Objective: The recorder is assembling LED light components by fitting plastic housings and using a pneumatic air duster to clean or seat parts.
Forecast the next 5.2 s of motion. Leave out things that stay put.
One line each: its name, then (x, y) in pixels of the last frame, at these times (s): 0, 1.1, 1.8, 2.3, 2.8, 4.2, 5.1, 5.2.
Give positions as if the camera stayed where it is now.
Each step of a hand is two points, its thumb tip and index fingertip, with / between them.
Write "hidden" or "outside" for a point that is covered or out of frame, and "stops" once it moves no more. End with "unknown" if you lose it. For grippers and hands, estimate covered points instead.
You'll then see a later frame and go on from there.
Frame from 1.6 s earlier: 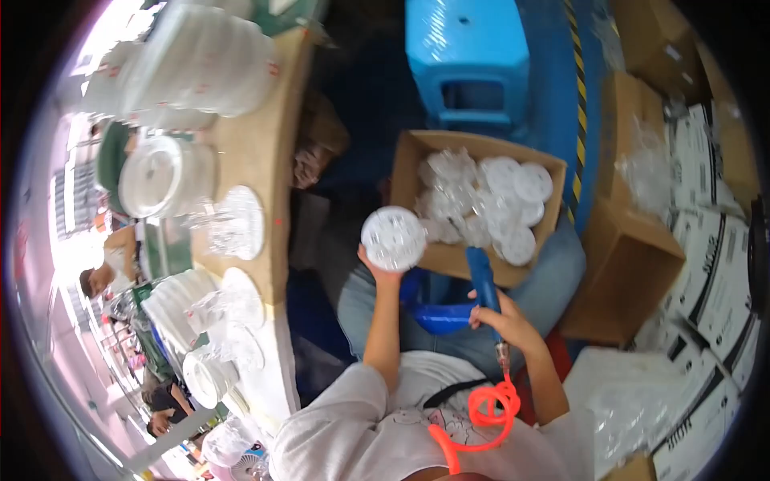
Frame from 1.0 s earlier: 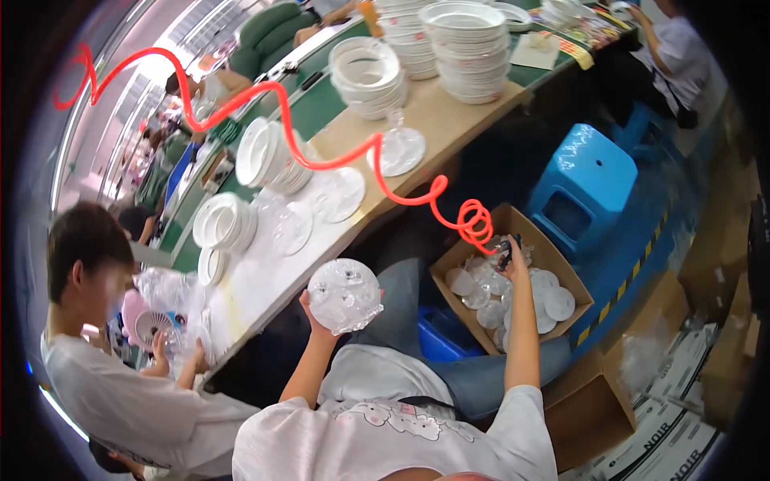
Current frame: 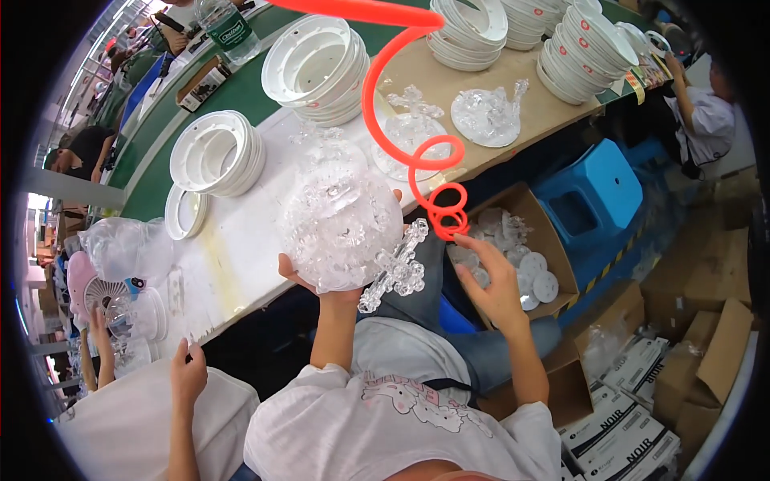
clear crystal ornament on white disc: (342, 231) (291, 225) (309, 224) (296, 210) (222, 218) (249, 223) (244, 245) (243, 252)
white plastic ring housing: (209, 150) (209, 150) (209, 150) (198, 153) (260, 252) (290, 244) (270, 258) (274, 258)
left hand: (297, 254)/(328, 210) (268, 217)/(304, 193) (236, 181)/(234, 168) (181, 183)/(187, 180) (225, 277)/(230, 263) (320, 276)/(259, 261) (308, 279)/(237, 282) (310, 283)/(243, 270)
right hand: (465, 268)/(465, 238) (300, 227)/(286, 211) (337, 208)/(338, 182) (331, 193)/(324, 168) (232, 165)/(235, 140) (251, 178)/(257, 163) (249, 220)/(249, 206) (245, 230)/(244, 216)

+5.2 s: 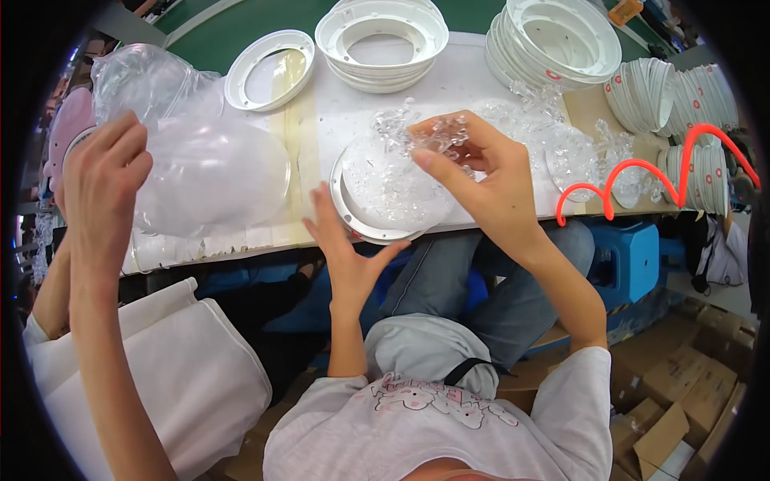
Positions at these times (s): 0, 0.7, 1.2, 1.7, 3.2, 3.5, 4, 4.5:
clear crystal ornament on white disc: (397, 180) (381, 195) (399, 191) (388, 187) (394, 185) (394, 182) (334, 170) (258, 207)
white plastic ring housing: (380, 192) (385, 189) (389, 187) (388, 190) (389, 188) (388, 185) (338, 174) (271, 208)
white plastic ring housing: (562, 37) (562, 37) (562, 37) (562, 37) (562, 37) (562, 37) (562, 37) (567, 2)
left hand: (410, 241)/(325, 190) (291, 171)/(361, 138) (405, 243)/(324, 185) (406, 238)/(330, 184) (410, 233)/(331, 183) (408, 230)/(334, 181) (360, 218)/(288, 183) (363, 238)/(301, 214)
right hand: (425, 155)/(424, 133) (420, 151)/(422, 73) (423, 137)/(428, 114) (399, 134)/(404, 117) (395, 136)/(402, 115) (397, 138)/(405, 118) (509, 60)/(506, 37) (595, 33)/(587, 22)

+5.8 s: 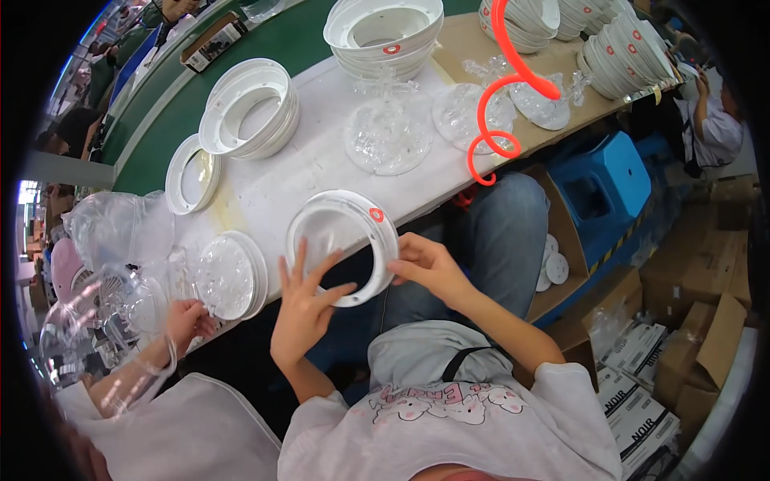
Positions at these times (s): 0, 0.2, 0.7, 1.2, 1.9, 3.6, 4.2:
clear crystal ornament on white disc: (387, 135) (387, 135) (387, 135) (376, 148) (328, 206) (289, 226) (289, 226)
white plastic ring housing: (342, 248) (319, 229) (299, 211) (307, 214) (335, 211) (297, 228) (297, 228)
white plastic ring housing: (245, 106) (245, 106) (245, 106) (245, 106) (245, 106) (243, 103) (345, 154)
left hand: (327, 303)/(348, 285) (347, 283)/(337, 246) (315, 254)/(256, 228) (330, 259)/(250, 222) (355, 255)/(283, 202) (340, 284)/(282, 290) (402, 232)/(338, 197)
right hand: (389, 266)/(382, 252) (355, 271)/(348, 257) (405, 100)/(409, 72) (393, 105)/(407, 91) (318, 158)/(315, 140) (280, 122)/(260, 119) (389, 151)/(363, 138)

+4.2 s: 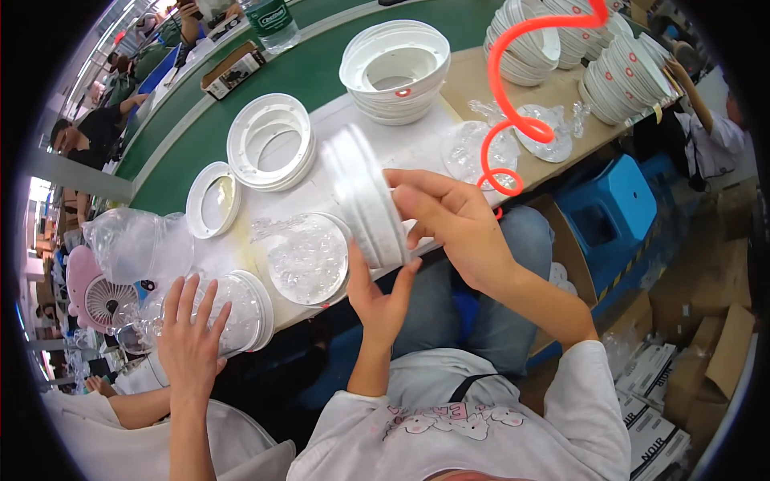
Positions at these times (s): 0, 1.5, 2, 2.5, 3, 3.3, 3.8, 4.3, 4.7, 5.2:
clear crystal ornament on white disc: (479, 154) (479, 154) (479, 154) (472, 154) (474, 157) (474, 160) (479, 167) (444, 159) (406, 194) (381, 196)
white plastic ring housing: (365, 198) (405, 203) (406, 197) (406, 197) (406, 197) (406, 197) (406, 197) (396, 197) (406, 208) (407, 218)
left hand: (414, 266)/(355, 233) (426, 255)/(425, 229) (410, 259)/(421, 222) (411, 247)/(416, 232) (381, 247)/(390, 225) (394, 244)/(404, 221) (398, 244)/(417, 224) (426, 235)/(356, 202) (431, 252)/(352, 203) (395, 242)/(340, 211)
right hand: (404, 195)/(379, 181) (442, 233)/(458, 194) (505, 138)/(543, 109) (501, 122)/(509, 104) (489, 153)/(493, 117) (477, 167)/(496, 131) (499, 175)/(499, 153) (478, 160)/(482, 140) (427, 198)/(428, 179) (402, 184)/(409, 162)

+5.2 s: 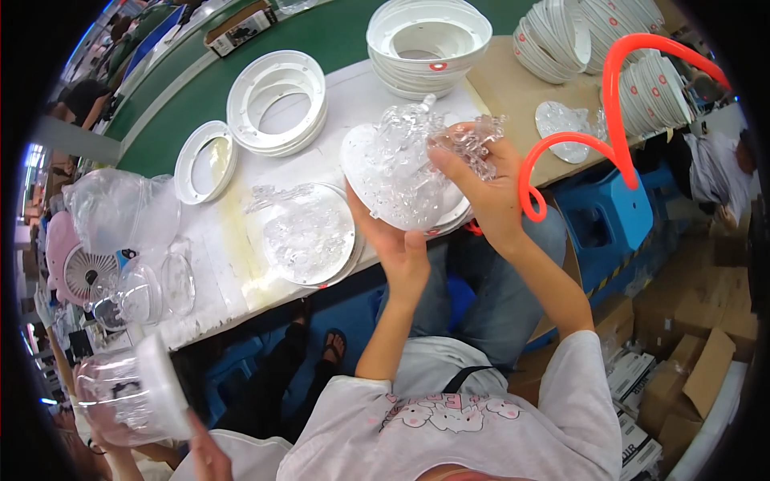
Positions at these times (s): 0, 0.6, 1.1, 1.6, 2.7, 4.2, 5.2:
clear crystal ornament on white disc: (401, 172) (415, 223) (423, 170) (430, 178) (426, 183) (426, 178) (255, 231)
white plastic ring housing: (430, 200) (430, 200) (430, 200) (424, 186) (423, 190) (428, 187) (266, 233)
white plastic ring housing: (428, 34) (428, 34) (428, 34) (428, 34) (428, 34) (428, 34) (408, 48)
left hand: (414, 224)/(350, 183) (344, 200)/(392, 183) (414, 235)/(378, 204) (437, 230)/(379, 183) (436, 233)/(377, 186) (447, 227)/(387, 171) (333, 279)/(267, 257)
right hand: (430, 162)/(438, 140) (452, 209)/(409, 167) (451, 127)/(443, 109) (431, 136)/(430, 107) (429, 138)/(428, 111) (430, 139)/(434, 115) (492, 93)/(473, 64)

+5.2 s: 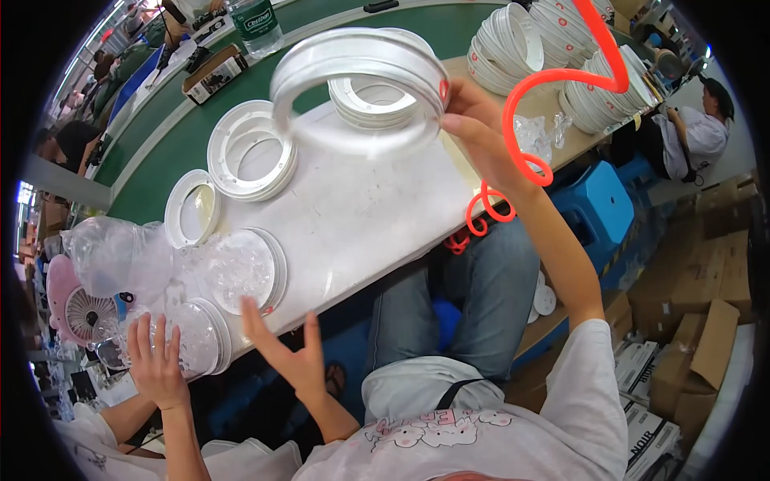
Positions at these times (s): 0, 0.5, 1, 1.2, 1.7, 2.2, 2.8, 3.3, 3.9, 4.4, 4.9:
clear crystal ornament on white disc: (532, 141) (532, 141) (532, 141) (521, 149) (478, 134) (325, 181) (358, 196) (350, 208) stops
white plastic ring housing: (359, 88) (375, 209) (354, 219) (358, 215) (355, 214) (330, 241) (330, 241) (341, 218) stops
left hand: (316, 311)/(253, 295) (391, 266)/(382, 233) (371, 271)/(341, 223) (381, 268)/(320, 222) (380, 251)/(310, 218) (337, 205)/(273, 175) (284, 196)/(312, 176) (373, 256)/(305, 224) stops
right hand: (437, 120)/(419, 94) (421, 268)/(406, 249) (569, 135)/(560, 109) (560, 146)/(559, 131) (510, 126)/(505, 108) (339, 141)/(330, 94) (350, 164)/(342, 149) (342, 167)/(334, 143) (340, 173)/(333, 154) (342, 172)/(345, 156) (344, 170)/(343, 156)

